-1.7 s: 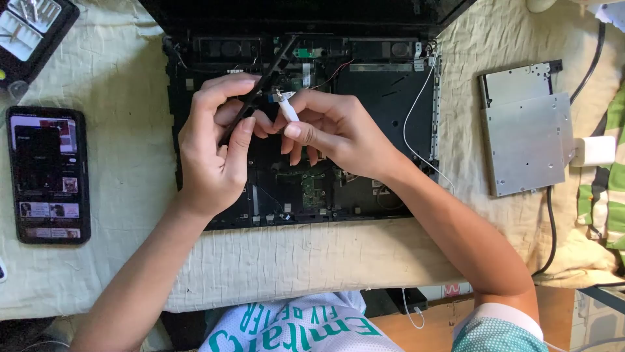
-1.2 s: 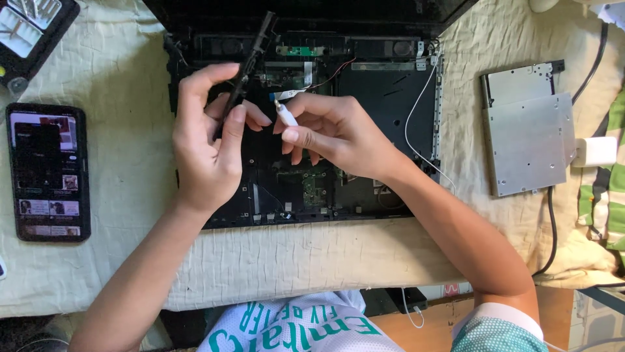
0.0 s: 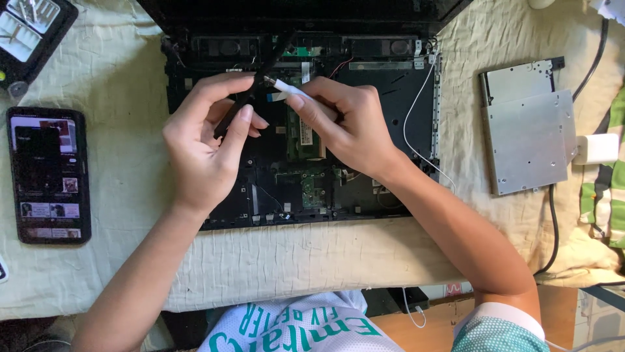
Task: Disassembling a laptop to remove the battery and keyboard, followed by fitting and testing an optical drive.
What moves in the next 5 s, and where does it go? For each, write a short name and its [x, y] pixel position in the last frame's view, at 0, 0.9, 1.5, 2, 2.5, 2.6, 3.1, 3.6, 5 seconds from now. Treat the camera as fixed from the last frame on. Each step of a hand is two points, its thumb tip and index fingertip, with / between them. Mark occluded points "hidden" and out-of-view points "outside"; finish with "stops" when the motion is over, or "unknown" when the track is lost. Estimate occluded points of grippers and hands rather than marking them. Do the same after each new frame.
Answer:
black plastic drive bezel strip: [256, 83] [259, 91] [239, 79] [211, 81] [209, 82] [210, 83] [222, 89] [223, 92] [228, 97]
small white screwdriver: [288, 89] [293, 89] [330, 79] [318, 103] [307, 113] [306, 116] [308, 108] [297, 122] [289, 135]
left hand: [249, 105]/[251, 85] [260, 112]/[262, 91] [248, 105]/[222, 55] [243, 99]/[225, 96] [237, 89]/[140, 28] [235, 89]/[141, 27] [246, 99]/[170, 41] [256, 109]/[184, 51] [228, 93]/[186, 53]
right hand: [294, 100]/[294, 111] [306, 89]/[299, 116] [316, 83]/[318, 76] [315, 87]/[309, 103] [297, 112]/[296, 111] [294, 116]/[295, 113] [302, 110]/[299, 104] [288, 129]/[286, 119] [280, 145]/[290, 131]

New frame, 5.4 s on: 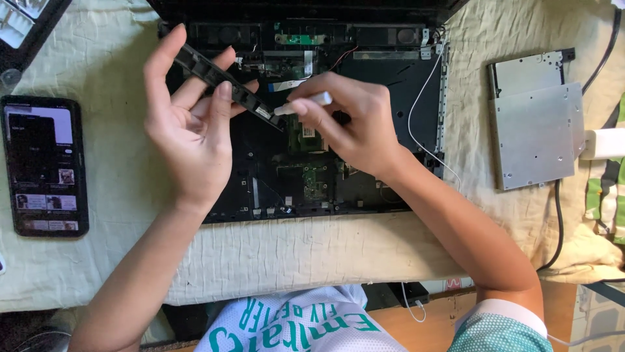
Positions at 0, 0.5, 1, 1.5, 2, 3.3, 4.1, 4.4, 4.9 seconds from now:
small white screwdriver: [303, 104] [299, 98] [287, 119] [297, 108] [295, 113] [294, 119] [280, 118] [278, 119] [291, 119]
left hand: [229, 82]/[185, 38] [224, 78]/[183, 37] [217, 73]/[175, 34] [217, 78]/[177, 35] [223, 80]/[177, 38] [232, 92]/[184, 39] [222, 89]/[182, 48] [221, 90]/[182, 49] [217, 78]/[190, 39]
right hand: [296, 105]/[294, 99] [297, 100]/[290, 93] [278, 132]/[280, 112] [295, 111]/[295, 102] [292, 114]/[295, 109] [286, 119]/[297, 119] [282, 126]/[291, 121] [278, 132]/[285, 122] [286, 117]/[277, 116]

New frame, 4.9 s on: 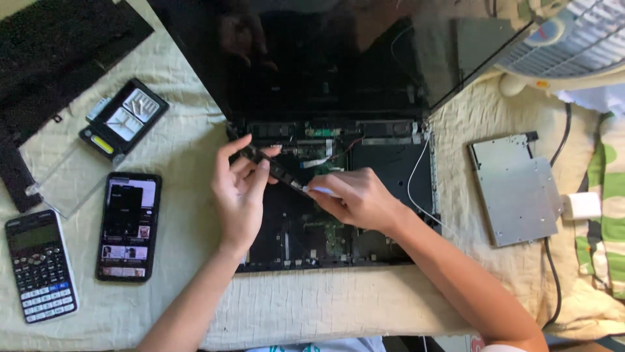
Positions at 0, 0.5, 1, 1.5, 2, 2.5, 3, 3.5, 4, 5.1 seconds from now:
black plastic drive bezel strip: [274, 169] [262, 146] [297, 170] [296, 169] [309, 175] [326, 171] [329, 168] [251, 161] [270, 179] [278, 160]
small white screwdriver: [316, 190] [354, 155] [352, 157] [354, 156] [356, 149] [360, 140] [364, 141] [320, 151] stops
left hand: [265, 163]/[250, 139] [244, 154]/[213, 159] [278, 177]/[249, 181] [279, 176]/[252, 172] [289, 187]/[300, 195] [301, 190]/[322, 192] [312, 195]/[314, 185] [288, 176]/[282, 162] [309, 200]/[295, 198] [256, 156]/[254, 165]
right hand: [312, 188]/[306, 188] [343, 155]/[345, 151] [347, 160]/[336, 154] [350, 156]/[339, 152] [354, 149]/[340, 142] [359, 139]/[341, 139] [355, 138]/[348, 141] [322, 164]/[317, 159] [313, 193]/[304, 179] [329, 156]/[318, 144]

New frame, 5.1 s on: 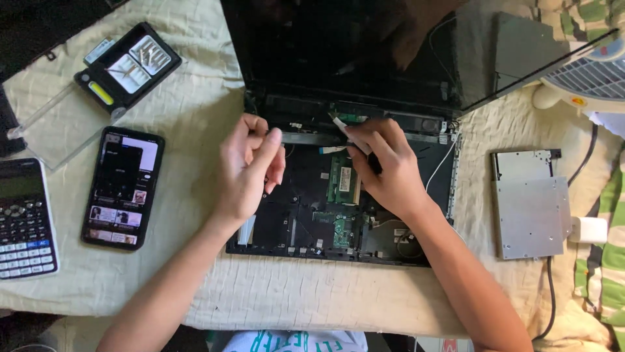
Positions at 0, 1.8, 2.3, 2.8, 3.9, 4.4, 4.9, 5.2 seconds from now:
black plastic drive bezel strip: [305, 139] [222, 123] stops
small white screwdriver: [349, 133] [352, 140] [349, 137] [412, 99] [454, 163] [416, 160] [396, 170] [397, 177]
black laptop keyboard: hidden hidden hidden [278, 138] [366, 180] [362, 170] stops
right hand: [353, 143]/[345, 128] [355, 147]/[349, 136] [356, 143]/[349, 134] [434, 124]/[431, 108] [443, 164]/[460, 155] [405, 164]/[420, 161] [397, 188]/[410, 198] [402, 188]/[418, 210]

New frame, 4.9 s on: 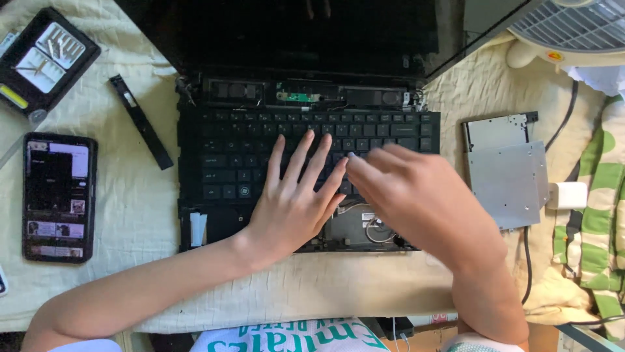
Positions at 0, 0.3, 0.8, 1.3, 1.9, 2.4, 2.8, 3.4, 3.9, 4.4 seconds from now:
left hand: [344, 195]/[346, 159] [343, 193]/[345, 162] [342, 195]/[343, 162] [341, 197]/[343, 164] [337, 194]/[342, 164] [286, 173]/[314, 148] [281, 191]/[291, 155] [266, 187]/[253, 170] [267, 182]/[280, 161] [291, 193]/[273, 160]
right hand: [355, 177]/[368, 187] [361, 176]/[380, 198] [360, 169]/[371, 186] [359, 177]/[361, 165] [356, 174]/[377, 192] [364, 165]/[376, 168] [334, 142]/[331, 145] [290, 170]/[280, 160] [331, 176]/[321, 167] [328, 174]/[304, 158]

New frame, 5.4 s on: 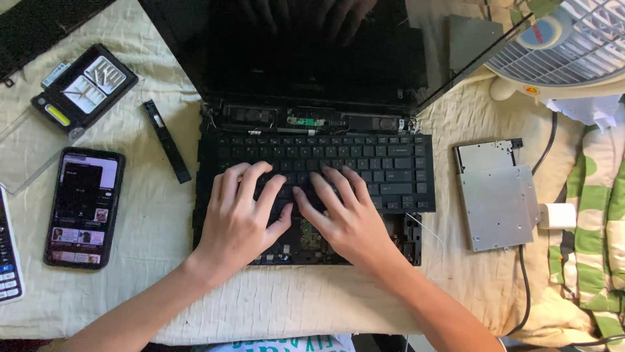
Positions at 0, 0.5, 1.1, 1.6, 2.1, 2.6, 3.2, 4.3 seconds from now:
left hand: [287, 201]/[282, 179] [288, 198]/[276, 197] [292, 204]/[272, 188] [289, 207]/[276, 181] [288, 211]/[282, 179] [297, 218]/[272, 182] [299, 218]/[277, 175] [305, 225]/[277, 173]
right hand: [315, 199]/[299, 196] [340, 188]/[308, 178] [337, 193]/[315, 181] stops

